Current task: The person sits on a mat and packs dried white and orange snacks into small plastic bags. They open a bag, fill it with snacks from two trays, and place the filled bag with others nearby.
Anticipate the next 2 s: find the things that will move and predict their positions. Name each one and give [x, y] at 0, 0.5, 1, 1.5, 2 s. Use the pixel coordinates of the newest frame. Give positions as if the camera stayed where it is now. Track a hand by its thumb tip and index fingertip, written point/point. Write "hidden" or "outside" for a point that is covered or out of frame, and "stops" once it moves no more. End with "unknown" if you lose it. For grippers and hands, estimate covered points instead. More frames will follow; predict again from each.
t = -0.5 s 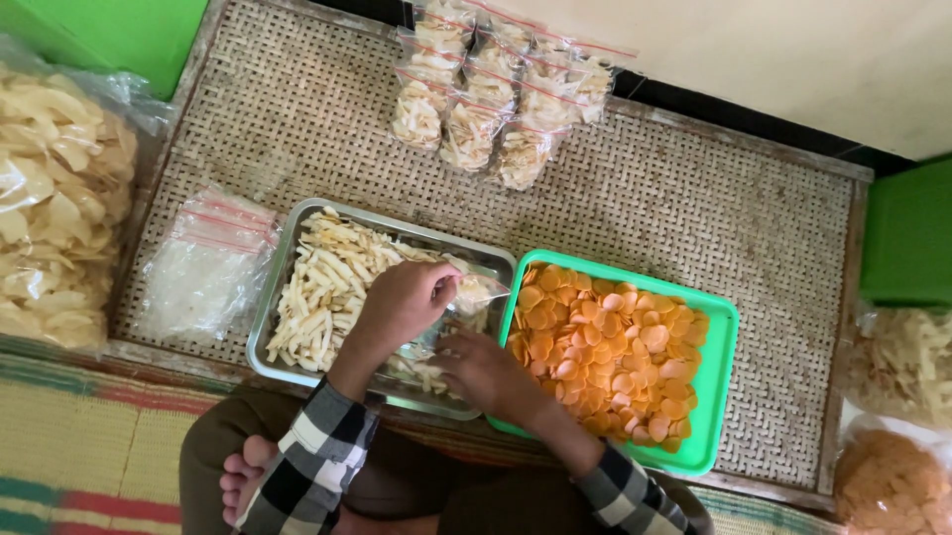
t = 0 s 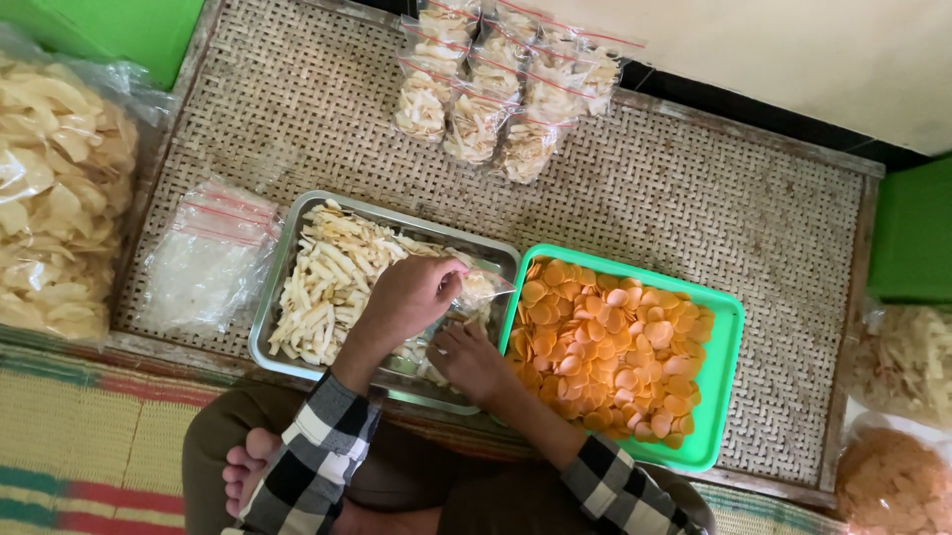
right hand: [439, 355]/[435, 357] [449, 351]/[442, 344] [493, 309]/[494, 303] [490, 300]/[482, 298] [485, 295]/[481, 296]

